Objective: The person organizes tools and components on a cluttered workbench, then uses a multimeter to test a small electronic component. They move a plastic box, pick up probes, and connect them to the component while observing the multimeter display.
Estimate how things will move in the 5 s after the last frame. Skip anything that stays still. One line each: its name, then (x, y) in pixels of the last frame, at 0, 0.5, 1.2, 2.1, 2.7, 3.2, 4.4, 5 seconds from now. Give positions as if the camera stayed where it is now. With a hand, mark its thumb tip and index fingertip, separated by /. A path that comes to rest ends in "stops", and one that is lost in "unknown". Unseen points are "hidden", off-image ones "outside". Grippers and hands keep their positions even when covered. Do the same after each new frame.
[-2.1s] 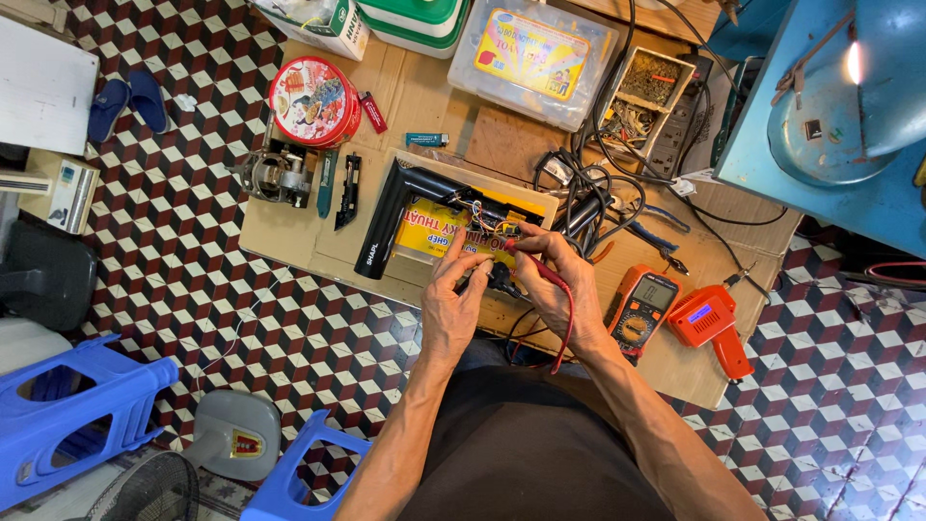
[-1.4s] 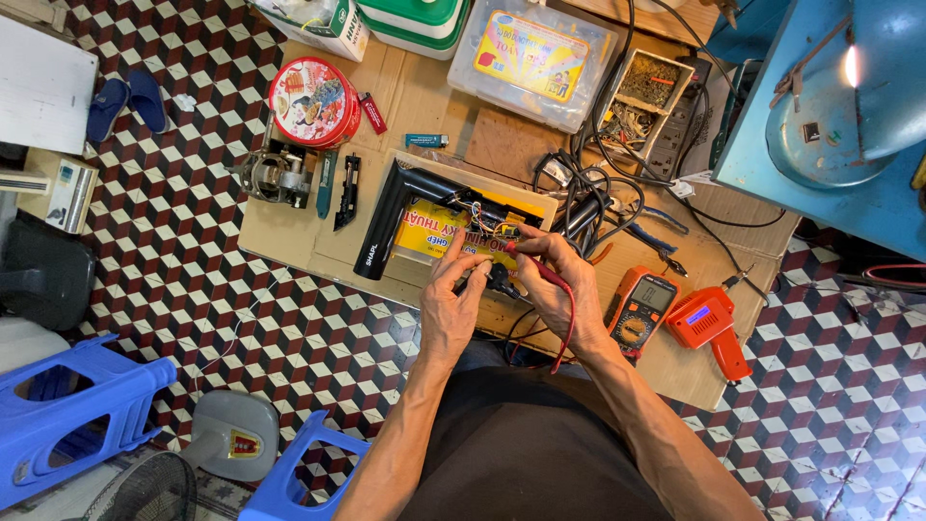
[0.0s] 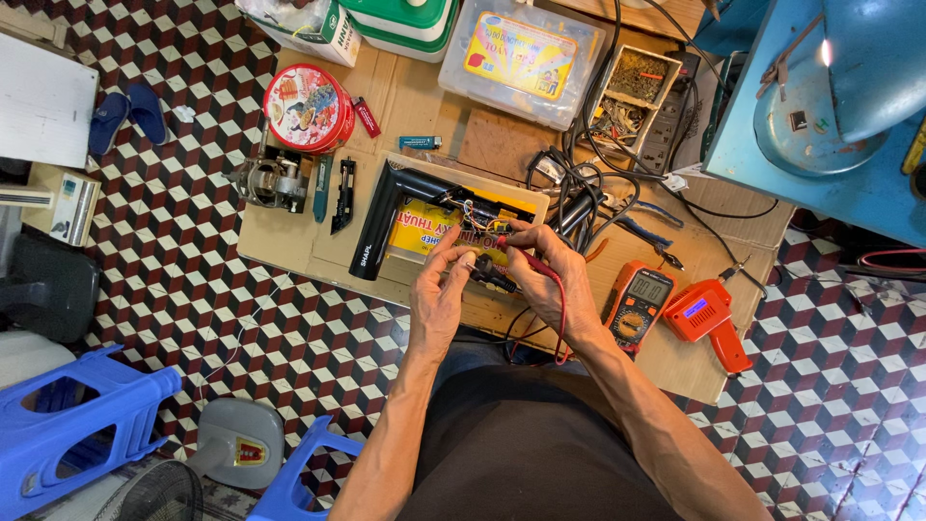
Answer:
red multimeter probe: (528, 259) (530, 258) (525, 283) (535, 296) (528, 300) (529, 304) (533, 295) (544, 288)
black power plug with cord: (483, 266) (483, 267) (487, 276) (496, 300) (491, 301) (490, 305) (496, 306) (503, 304)
left hand: (466, 257)/(473, 251) (466, 257)/(472, 250) (473, 265)/(480, 251) (482, 290)/(484, 276) (474, 293)/(476, 279) (473, 299)/(477, 287) (479, 293)/(481, 281) (490, 296)/(492, 286)
right hand: (512, 252)/(513, 241) (509, 253)/(509, 243) (518, 281)/(511, 269) (522, 293)/(515, 288) (515, 300)/(512, 294) (517, 303)/(510, 300) (534, 311)/(524, 279) (625, 310)/(615, 318)

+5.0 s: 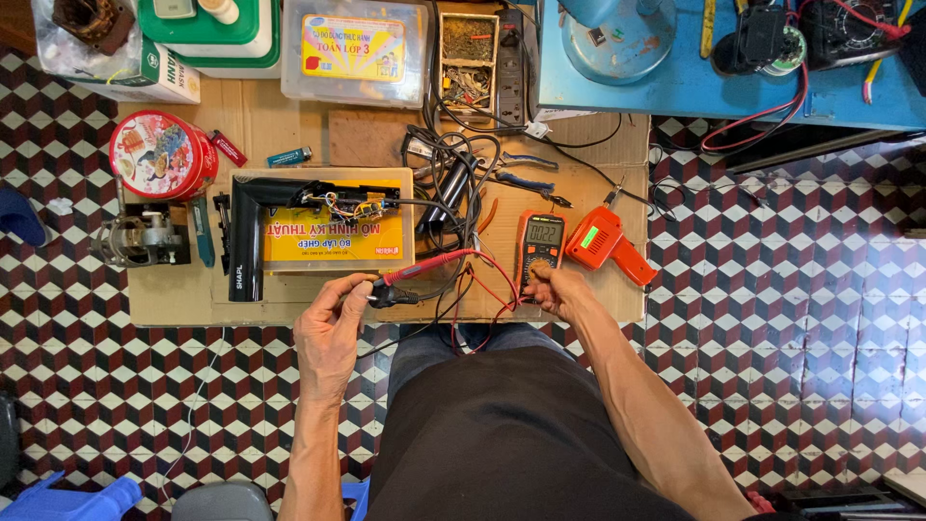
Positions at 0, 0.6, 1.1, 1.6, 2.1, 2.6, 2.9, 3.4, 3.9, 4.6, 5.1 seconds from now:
red multimeter probe: (420, 266) (420, 267) (413, 275) (435, 231) (387, 227) (391, 230) stops
black power plug with cord: (385, 294) (386, 296) (387, 303) (374, 281) (374, 271) stops
left hand: (366, 290)/(370, 280) (369, 290)/(374, 280) (370, 294)/(378, 284) (354, 276)/(364, 267) (353, 266)/(365, 259) stops
right hand: (539, 268)/(533, 279) (541, 269)/(535, 280) (443, 304)/(436, 269) (399, 242)/(390, 229) (362, 232)/(361, 222) (365, 235)/(367, 227) (365, 234)/(367, 226) (365, 235)/(367, 228) (367, 234)/(366, 224) (369, 233)/(368, 223) (369, 239)/(370, 230)

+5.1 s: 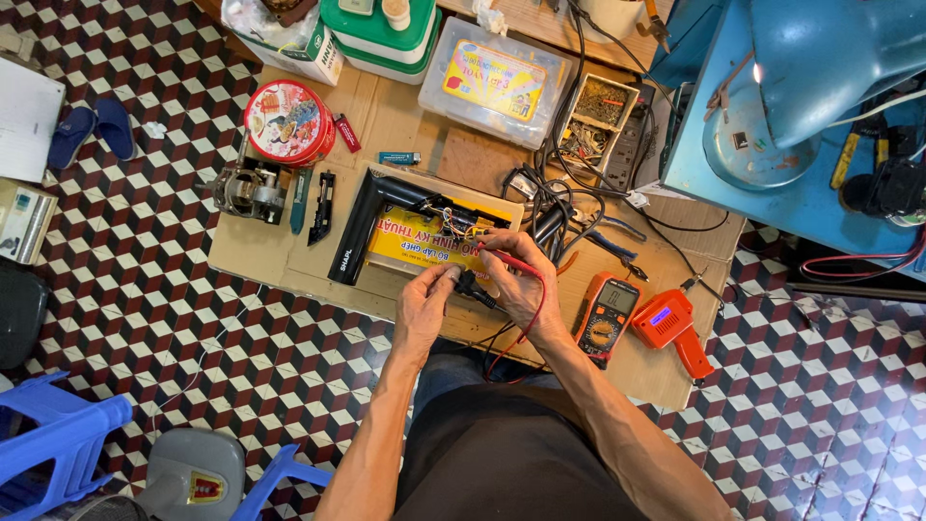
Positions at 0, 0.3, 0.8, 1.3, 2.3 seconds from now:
red multimeter probe: (508, 259) (508, 259) (509, 259) (508, 257) (548, 315)
black power plug with cord: (467, 284) (466, 283) (466, 283) (465, 281) (518, 293)
left hand: (454, 275)/(460, 270) (453, 274)/(458, 269) (453, 272)/(458, 269) (452, 273)/(459, 269) (505, 280)/(511, 274)
right hand: (484, 256)/(486, 248) (485, 257)/(486, 247) (484, 256)/(485, 246) (485, 255)/(486, 245) (535, 312)/(526, 288)

